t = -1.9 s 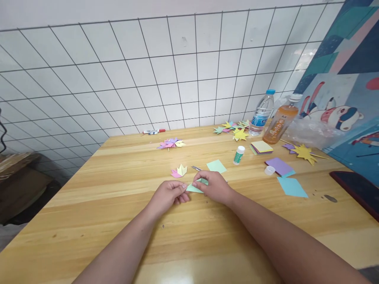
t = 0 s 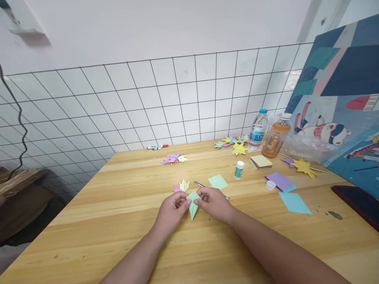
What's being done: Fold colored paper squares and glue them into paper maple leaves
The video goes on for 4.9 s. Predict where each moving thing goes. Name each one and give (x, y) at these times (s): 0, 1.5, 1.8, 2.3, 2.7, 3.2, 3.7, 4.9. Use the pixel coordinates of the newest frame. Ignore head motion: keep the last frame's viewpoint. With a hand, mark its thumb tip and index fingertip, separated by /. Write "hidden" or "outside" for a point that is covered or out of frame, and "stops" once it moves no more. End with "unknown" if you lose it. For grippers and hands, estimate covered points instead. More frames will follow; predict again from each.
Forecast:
folded mint green paper: (193, 204) (195, 211) (194, 212) (195, 204) (197, 209) (192, 197) (193, 202) (195, 196)
right hand: (196, 201)/(196, 201) (195, 201)/(197, 203) (195, 203)/(196, 204) (197, 196)/(199, 200) (195, 200)/(197, 204) (198, 204)/(193, 188) (199, 204)/(190, 195) (201, 199)/(193, 184)

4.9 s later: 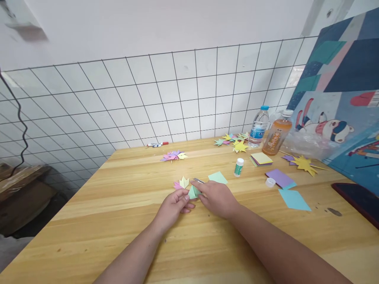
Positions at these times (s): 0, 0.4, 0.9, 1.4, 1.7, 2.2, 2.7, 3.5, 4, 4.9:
folded mint green paper: (194, 192) (196, 193) (197, 195) (195, 199) (196, 197) (191, 192) (194, 200) (192, 196) (191, 194) (197, 202)
left hand: (192, 195)/(193, 196) (194, 196)/(194, 198) (194, 197)/(193, 193) (193, 201)/(193, 193) (191, 194)/(191, 196) (190, 193)/(188, 195) (197, 202)/(195, 203) (191, 192)/(188, 193) (195, 196)/(192, 199) (195, 198)/(194, 201)
right hand: (201, 195)/(193, 181) (205, 193)/(196, 188) (199, 192)/(199, 195) (197, 195)/(196, 197) (200, 193)/(200, 194) (198, 186)/(198, 196) (195, 196)/(197, 200) (194, 196)/(196, 196) (196, 191)/(199, 194) (197, 197)/(195, 196)

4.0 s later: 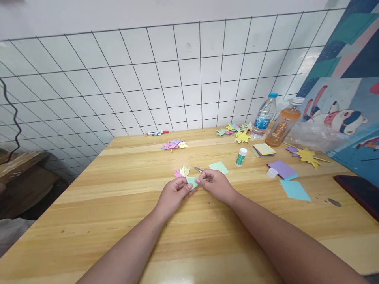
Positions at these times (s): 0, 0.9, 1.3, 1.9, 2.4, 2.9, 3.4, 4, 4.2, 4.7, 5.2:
folded mint green paper: (192, 182) (197, 191) (196, 190) (198, 194) (197, 192) (191, 177) (192, 177) (193, 178) (192, 177) (193, 181) (195, 184)
left hand: (196, 185)/(192, 187) (196, 186)/(195, 190) (195, 185)/(194, 191) (197, 192)/(196, 194) (197, 191)/(194, 196) (190, 183)/(189, 186) (193, 185)/(195, 187) (196, 187)/(193, 192) (193, 185)/(192, 190) (194, 186)/(193, 188) (194, 189)/(195, 193)
right hand: (196, 180)/(199, 183) (197, 185)/(195, 185) (199, 186)/(195, 184) (196, 187)/(198, 191) (198, 186)/(196, 187) (197, 188)/(191, 188) (196, 185)/(197, 184) (195, 185)/(196, 172) (193, 188)/(193, 171) (196, 187)/(201, 189) (196, 187)/(199, 189)

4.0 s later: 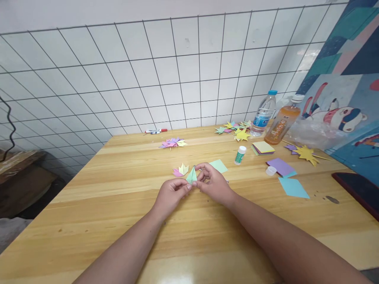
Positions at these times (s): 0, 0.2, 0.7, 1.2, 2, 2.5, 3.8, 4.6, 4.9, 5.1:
left hand: (194, 185)/(192, 190) (192, 184)/(191, 189) (192, 184)/(192, 187) (193, 187)/(194, 191) (188, 180)/(189, 179) (193, 183)/(193, 180) (197, 188)/(196, 184) (195, 185)/(195, 184) (196, 186)/(196, 185) (197, 188)/(197, 185)
right hand: (193, 183)/(195, 171) (192, 186)/(192, 169) (195, 185)/(200, 187) (195, 185)/(198, 187) (203, 183)/(190, 184) (196, 182)/(194, 182) (196, 184)/(195, 184) (194, 186)/(193, 183) (195, 183)/(195, 184) (196, 183)/(196, 183)

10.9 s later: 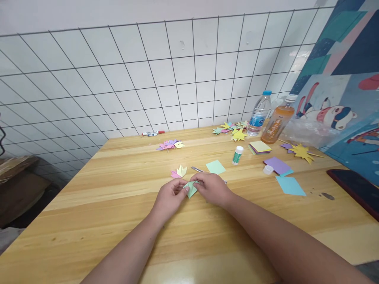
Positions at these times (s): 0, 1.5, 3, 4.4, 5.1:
right hand: (197, 184)/(191, 184) (195, 187)/(190, 186) (191, 189)/(194, 191) (191, 186)/(192, 185) (193, 185)/(193, 182)

